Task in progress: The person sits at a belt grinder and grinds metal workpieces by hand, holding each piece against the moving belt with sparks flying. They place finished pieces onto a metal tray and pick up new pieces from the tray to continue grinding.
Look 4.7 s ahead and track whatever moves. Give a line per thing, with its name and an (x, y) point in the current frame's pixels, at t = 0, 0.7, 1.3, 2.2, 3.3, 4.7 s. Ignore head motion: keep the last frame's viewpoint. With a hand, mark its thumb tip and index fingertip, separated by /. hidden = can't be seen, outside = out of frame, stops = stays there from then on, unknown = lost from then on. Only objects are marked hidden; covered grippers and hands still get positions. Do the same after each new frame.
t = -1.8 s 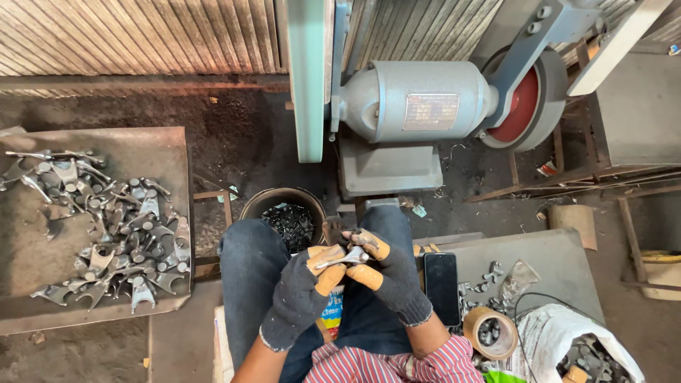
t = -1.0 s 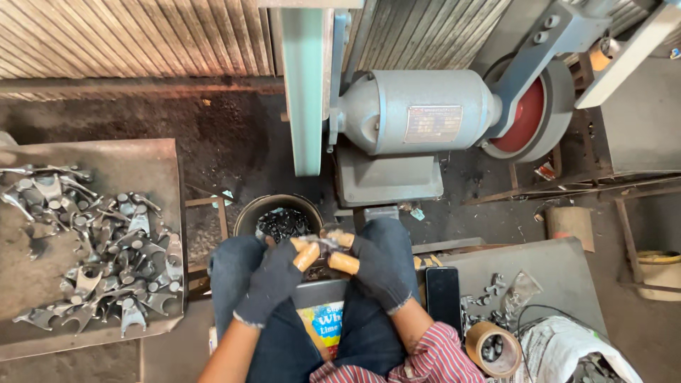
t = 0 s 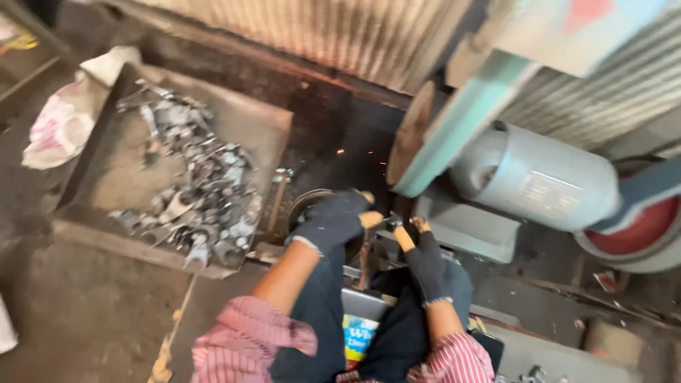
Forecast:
forked metal workpiece: hidden (339, 202) (393, 200) (392, 238) (410, 205) hidden
left hand: (370, 217)/(369, 207) (324, 203)/(317, 186) (387, 203)/(386, 200) (390, 245)/(389, 231) (405, 211)/(403, 205) (379, 278)/(371, 251)
right hand: (397, 233)/(403, 223) (360, 254)/(363, 239) (400, 206)/(393, 205) (405, 236)/(396, 239) (416, 206)/(407, 205) (400, 274)/(393, 256)

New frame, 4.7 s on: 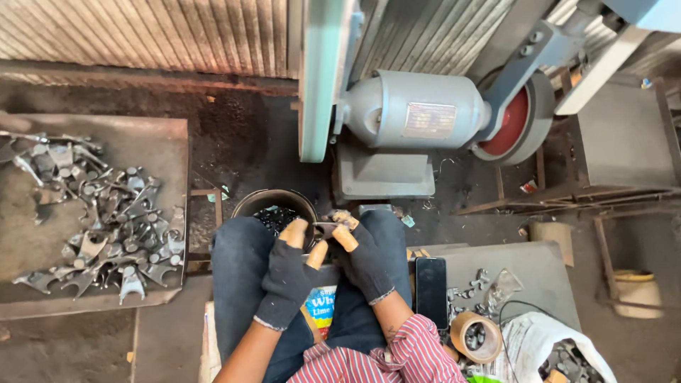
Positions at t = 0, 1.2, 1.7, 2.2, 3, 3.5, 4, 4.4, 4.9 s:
forked metal workpiece: (325, 228) (331, 174) (323, 204) (317, 174) hidden hidden hidden hidden hidden
forked metal workpiece: hidden hidden hidden hidden hidden (308, 220) (315, 183) (313, 177) (326, 176)
left hand: (318, 243)/(302, 221) (327, 181)/(324, 178) (317, 208)/(318, 205) (314, 176)/(311, 178) (178, 223)/(174, 216) (302, 231)/(289, 205) (310, 189)/(314, 197) (304, 191)/(301, 183) (321, 184)/(317, 179)
right hand: (334, 232)/(326, 219) (337, 177)/(331, 177) (331, 210)/(326, 206) (320, 172)/(316, 174) (295, 246)/(297, 229) (314, 222)/(308, 220) (321, 188)/(315, 189) (317, 175)/(312, 180) (332, 176)/(325, 181)

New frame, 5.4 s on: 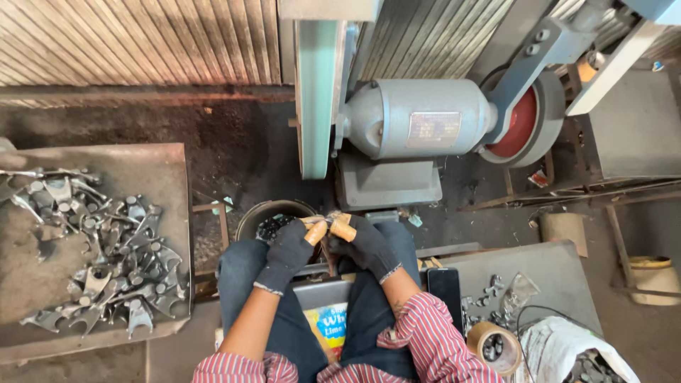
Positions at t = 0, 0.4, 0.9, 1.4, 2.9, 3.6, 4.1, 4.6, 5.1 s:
forked metal workpiece: (323, 219) (317, 185) (332, 188) hidden hidden hidden hidden hidden hidden
forked metal workpiece: (151, 218) (151, 218) (151, 218) hidden (322, 188) (320, 211) (321, 186) (326, 183) hidden
left hand: (323, 226)/(323, 221) (311, 194)/(309, 189) (331, 190)/(327, 197) (157, 205)/(152, 201) (322, 195)/(316, 197) (320, 217)/(323, 221) (316, 198)/(313, 190) (331, 194)/(329, 191) (165, 222)/(162, 224)
right hand: (335, 224)/(331, 226) (323, 190)/(320, 192) (338, 187)/(332, 191) (316, 245)/(318, 230) (329, 189)/(324, 198) (335, 216)/(329, 214) (326, 189)/(321, 193) (337, 192)/(333, 190) (306, 257)/(307, 241)

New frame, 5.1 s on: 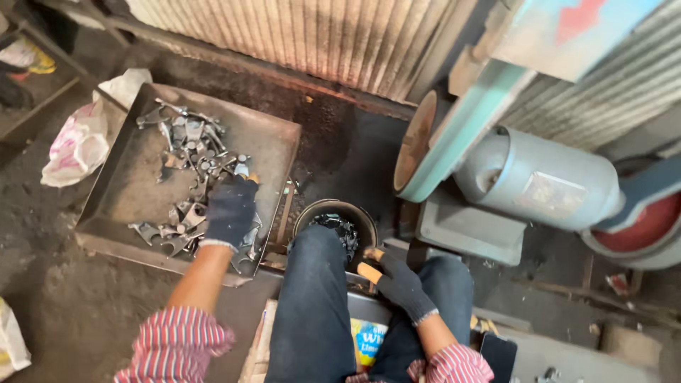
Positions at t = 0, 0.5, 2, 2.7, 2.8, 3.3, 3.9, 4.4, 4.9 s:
forked metal workpiece: hidden (391, 242) (391, 242) (405, 212) (412, 212) hidden hidden hidden hidden
forked metal workpiece: (242, 167) (242, 167) (242, 167) (242, 167) (242, 167) (305, 202) (386, 246) (399, 206) (412, 214)
left hand: (260, 189)/(256, 189) (386, 248)/(389, 249) (387, 248)/(386, 243) (401, 215)/(397, 213) (410, 213)/(407, 214) (257, 175)/(260, 171) (382, 249)/(373, 226) (392, 210)/(391, 214) (404, 221)/(402, 216)
right hand: (365, 268)/(370, 253) (399, 251)/(394, 248) (403, 244)/(394, 249) (411, 211)/(402, 219) (418, 214)/(409, 218) (379, 258)/(383, 245) (392, 253)/(381, 250) (402, 212)/(391, 214) (418, 219)/(407, 219)

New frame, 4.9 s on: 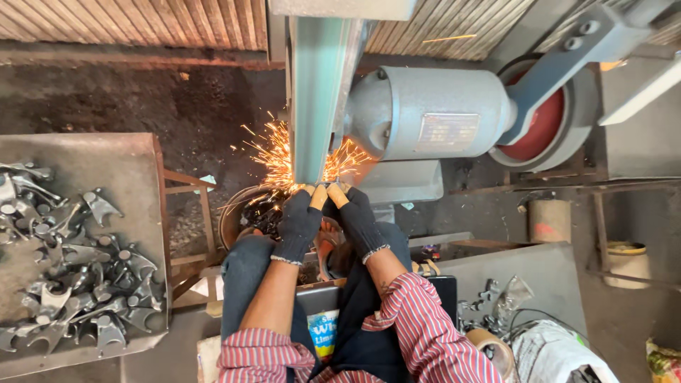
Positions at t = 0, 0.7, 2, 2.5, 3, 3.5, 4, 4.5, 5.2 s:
forked metal workpiece: (100, 206) (100, 206) hidden (210, 230) (316, 224) (309, 186) (315, 189) (313, 231) (316, 186)
left hand: (320, 193)/(317, 187) (313, 196)/(314, 201) (116, 184)/(80, 167) (203, 228)/(194, 208) (310, 231)/(315, 234) (306, 188)/(300, 186) (314, 191)/(308, 194) (318, 236)/(310, 215) (309, 192)/(303, 188)
right hand: (333, 186)/(323, 189) (324, 195)/(320, 194) (286, 280)/(292, 260) (285, 267)/(283, 255) (323, 233)/(311, 234) (313, 186)/(311, 196) (322, 188)/(318, 196) (327, 219)/(321, 217) (320, 186)/(316, 189)

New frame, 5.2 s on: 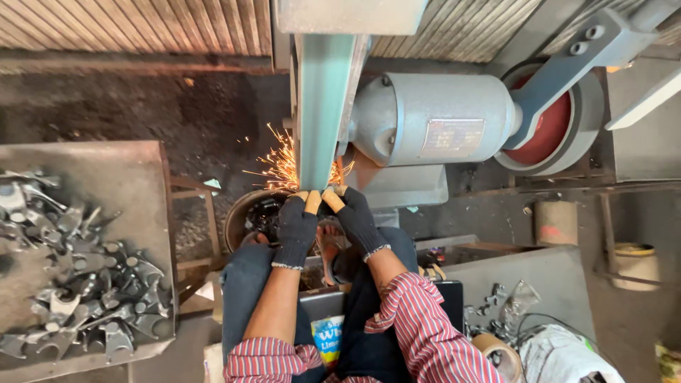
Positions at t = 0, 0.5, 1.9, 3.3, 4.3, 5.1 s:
forked metal workpiece: hidden hidden (317, 251) (317, 239) (324, 192) hidden
left hand: (314, 197)/(308, 192) (314, 206)/(307, 197) (318, 258)/(322, 252) (321, 248)/(316, 232) (323, 192)/(317, 196) (103, 194)/(100, 184)
right hand: (325, 191)/(321, 194) (338, 205)/(341, 191) (331, 261)/(322, 253) (329, 231)/(323, 230) (329, 189)/(323, 199) (288, 284)/(295, 265)

